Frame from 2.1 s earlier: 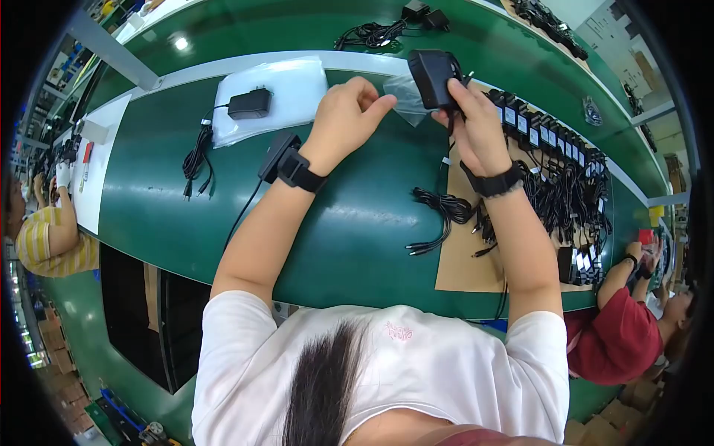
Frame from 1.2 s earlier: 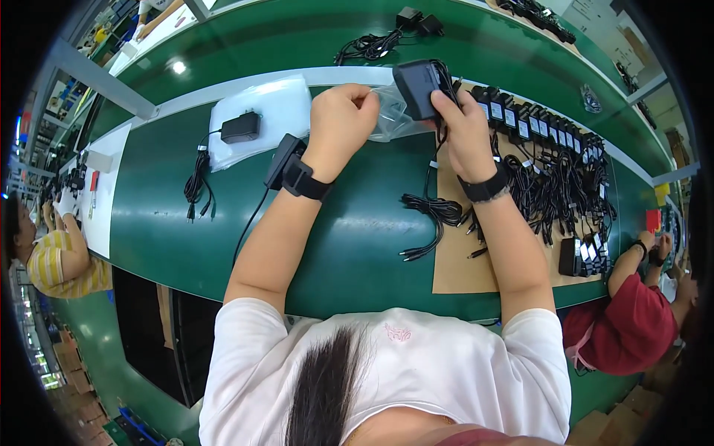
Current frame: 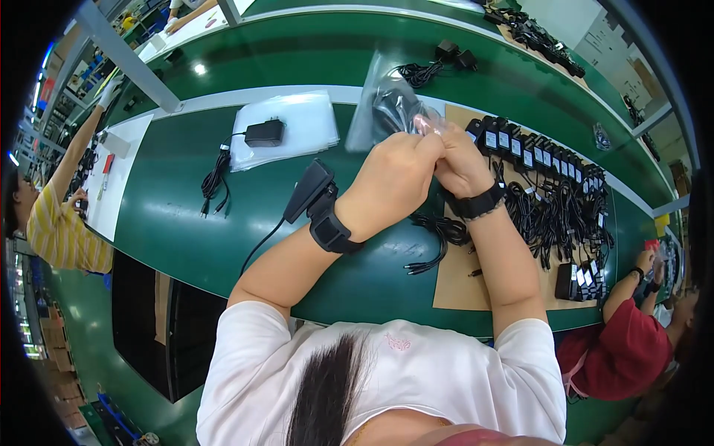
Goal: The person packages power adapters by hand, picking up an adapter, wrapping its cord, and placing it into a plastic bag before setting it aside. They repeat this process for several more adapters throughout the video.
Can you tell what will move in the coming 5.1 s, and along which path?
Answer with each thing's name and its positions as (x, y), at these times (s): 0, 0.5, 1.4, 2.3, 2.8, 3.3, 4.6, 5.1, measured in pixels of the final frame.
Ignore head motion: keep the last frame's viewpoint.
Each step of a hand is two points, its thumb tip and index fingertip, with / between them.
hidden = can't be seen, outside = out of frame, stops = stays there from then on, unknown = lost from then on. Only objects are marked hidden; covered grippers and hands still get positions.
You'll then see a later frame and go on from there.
black power adapter with cord: (397, 108) (377, 92) (358, 112) (334, 110) (343, 105) (403, 116) (378, 135) (385, 83)
clear plastic bag: (385, 103) (367, 84) (375, 122) (368, 106) (382, 87) (418, 91) (388, 123) (377, 79)
left hand: (426, 160)/(431, 156) (440, 157)/(449, 160) (380, 123)/(387, 110) (355, 113)/(355, 99) (366, 110)/(363, 94) (379, 115)/(328, 75) (367, 108)/(374, 114) (334, 99)/(319, 88)
right hand: (418, 121)/(408, 109) (395, 102)/(410, 67) (389, 128)/(389, 95) (419, 111)/(411, 114) (438, 113)/(417, 86) (432, 105)/(422, 100) (404, 123)/(390, 115) (383, 65)/(378, 65)

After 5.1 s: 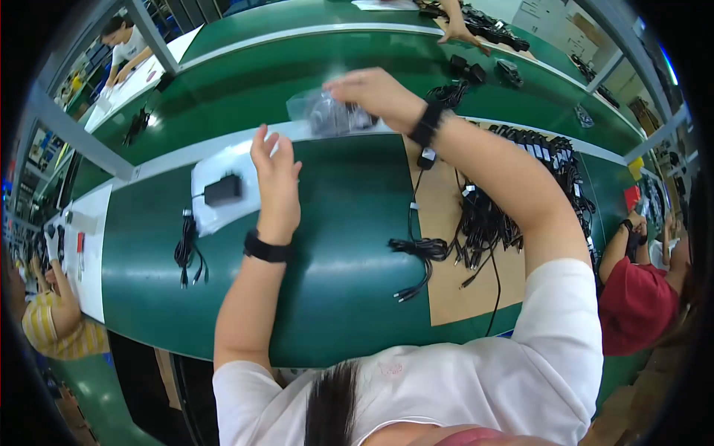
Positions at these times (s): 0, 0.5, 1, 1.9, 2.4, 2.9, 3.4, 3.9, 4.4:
black power adapter with cord: (338, 115) (367, 57) (462, 85) stops
clear plastic bag: (329, 111) (365, 55) (462, 85) stops
black power adapter with cord: (427, 157) (427, 157) (427, 157) (265, 78) (324, 162) (352, 173) (329, 198) (324, 179) (343, 168)
left hand: (288, 141)/(270, 130) (347, 172)/(337, 152) (346, 170)/(339, 157) (197, 51)/(241, 32) (334, 156)/(330, 143) (374, 185)/(366, 161) (342, 184)/(331, 161) (364, 184)/(348, 166) (364, 175)/(361, 158)
right hand: (332, 92)/(326, 92) (352, 78)/(352, 60) (451, 114)/(451, 106) (350, 216)/(328, 174) (410, 134)/(374, 113) (377, 166)/(361, 125) (368, 168)/(362, 179) (360, 170)/(348, 176) (346, 199)/(359, 157)

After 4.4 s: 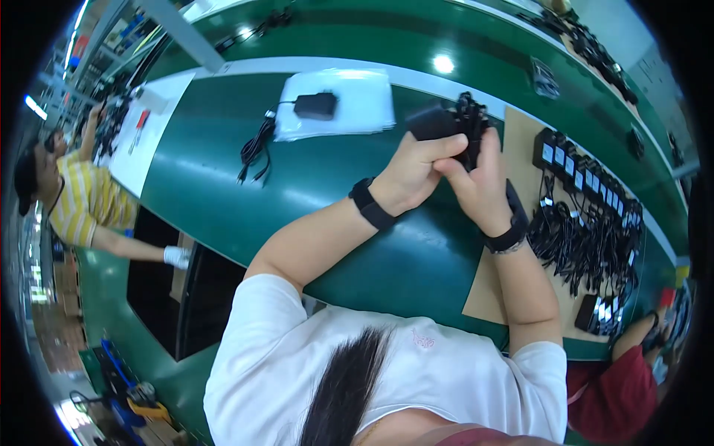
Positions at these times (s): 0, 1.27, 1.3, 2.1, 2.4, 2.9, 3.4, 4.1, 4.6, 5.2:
black power adapter with cord: (444, 125) (542, 101) (540, 100) (510, 97) (477, 109) (477, 113) (445, 154) (456, 128) (447, 163) (422, 118)
clear plastic bag: (348, 100) (348, 100) (348, 100) (373, 101) (431, 130) (445, 153) (427, 140) (423, 93) (396, 129) (406, 107)
left hand: (465, 137)/(466, 121) (356, 87)/(346, 93) (356, 88)/(345, 94) (407, 97)/(360, 101) (453, 158)/(421, 142) (433, 149)/(431, 146) (423, 112)/(420, 116) (455, 143)/(446, 144) (443, 150)/(441, 144) (455, 142)/(452, 138)
right hand: (440, 153)/(463, 120) (546, 103)/(537, 101) (543, 104)/(535, 102) (531, 100)/(504, 101) (490, 111)/(481, 101) (494, 109)/(484, 103) (445, 174)/(463, 142) (453, 134)/(456, 136) (439, 170)/(443, 146) (439, 143)/(439, 139)

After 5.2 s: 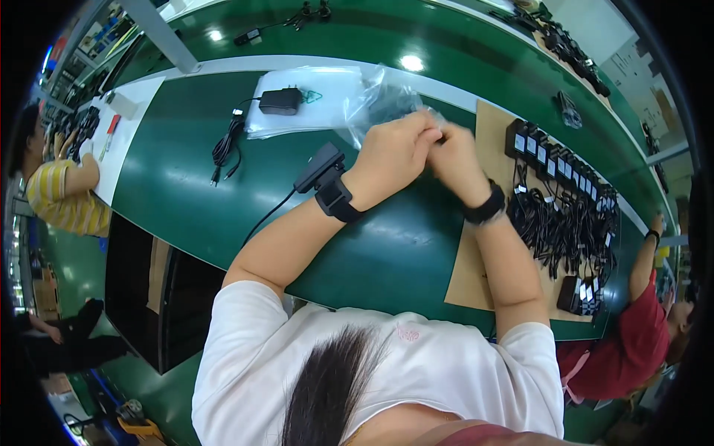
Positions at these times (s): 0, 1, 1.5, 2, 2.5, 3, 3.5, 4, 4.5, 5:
black power adapter with cord: (402, 111) (385, 107) (397, 93) (375, 95) (353, 82) (356, 80) (385, 100) (404, 125) (410, 118) (406, 122)
clear plastic bag: (384, 103) (388, 99) (406, 98) (399, 101) (383, 85) (395, 71) (418, 89) (419, 105) (419, 103) (408, 117)
left hand: (434, 134)/(431, 131) (372, 66)/(345, 49) (406, 97)/(400, 89) (406, 104)/(405, 92) (381, 83)/(378, 74) (381, 77)/(375, 60) (421, 110)/(419, 89) (411, 106)/(408, 108) (405, 89)/(403, 92) (401, 85)/(390, 89)
right hand: (417, 136)/(417, 132) (395, 122)/(397, 90) (415, 106)/(432, 82) (413, 118)/(414, 84) (415, 110)/(416, 90) (523, 78)/(500, 63) (441, 94)/(423, 90) (429, 100)/(420, 100) (445, 93)/(426, 97) (434, 113)/(412, 95)

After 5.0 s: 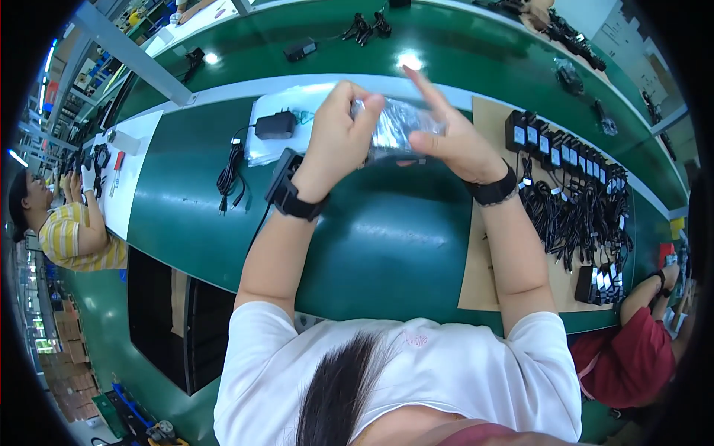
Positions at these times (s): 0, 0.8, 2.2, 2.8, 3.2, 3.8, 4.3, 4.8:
black power adapter with cord: (396, 132) (483, 56) (562, 96) stops
clear plastic bag: (396, 127) (483, 56) (562, 96) stops
black power adapter with cord: (399, 3) (399, 3) (332, 65) (352, 89) (365, 91) (354, 98) (315, 117) (352, 110)
left hand: (378, 100)/(369, 105) (199, 83)/(200, 77) (313, 58)/(358, 81) (382, 96)/(357, 64) (396, 98)/(369, 69) (403, 113)/(364, 77) (366, 103)/(315, 73) (398, 116)/(358, 81)
right hand: (413, 125)/(390, 108) (437, 56)/(450, 49) outside (421, 99)/(417, 69) (406, 115)/(412, 75) (390, 145)/(398, 77) (392, 121)/(379, 116) (415, 117)/(394, 103)

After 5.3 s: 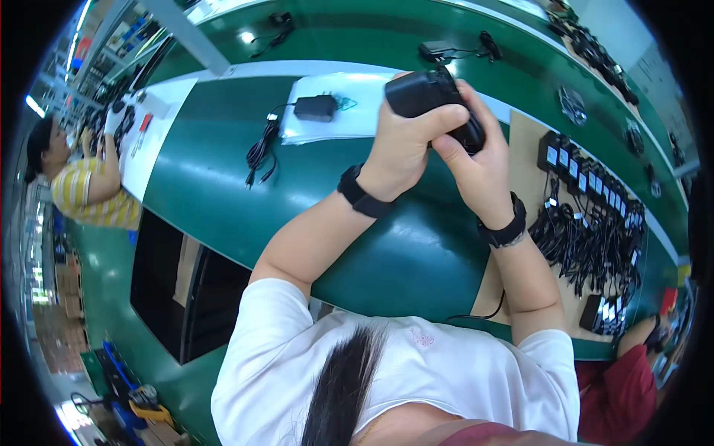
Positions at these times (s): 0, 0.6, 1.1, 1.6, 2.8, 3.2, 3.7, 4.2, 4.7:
black power adapter with cord: (426, 97) (529, 64) (556, 60) (564, 75) (442, 135) (458, 115) (461, 102) (432, 93) (427, 60)
clear plastic bag: hidden hidden (366, 107) (367, 70) (408, 87) (416, 86) (423, 69) (411, 86) (413, 48)
left hand: (464, 118)/(448, 90) (396, 105)/(380, 102) (368, 80)/(360, 81) (364, 84)/(360, 93) (433, 106)/(427, 108) (448, 116)/(445, 114) (432, 118)/(426, 109) (461, 135)/(457, 130) (479, 134)/(475, 120)
right hand: (437, 136)/(459, 85) (531, 82)/(567, 53) (542, 81)/(584, 56) (572, 78)/(592, 59) (443, 151)/(448, 118) (465, 110)/(463, 106) (484, 105)/(473, 104) (448, 102)/(442, 95) (445, 85)/(443, 59)

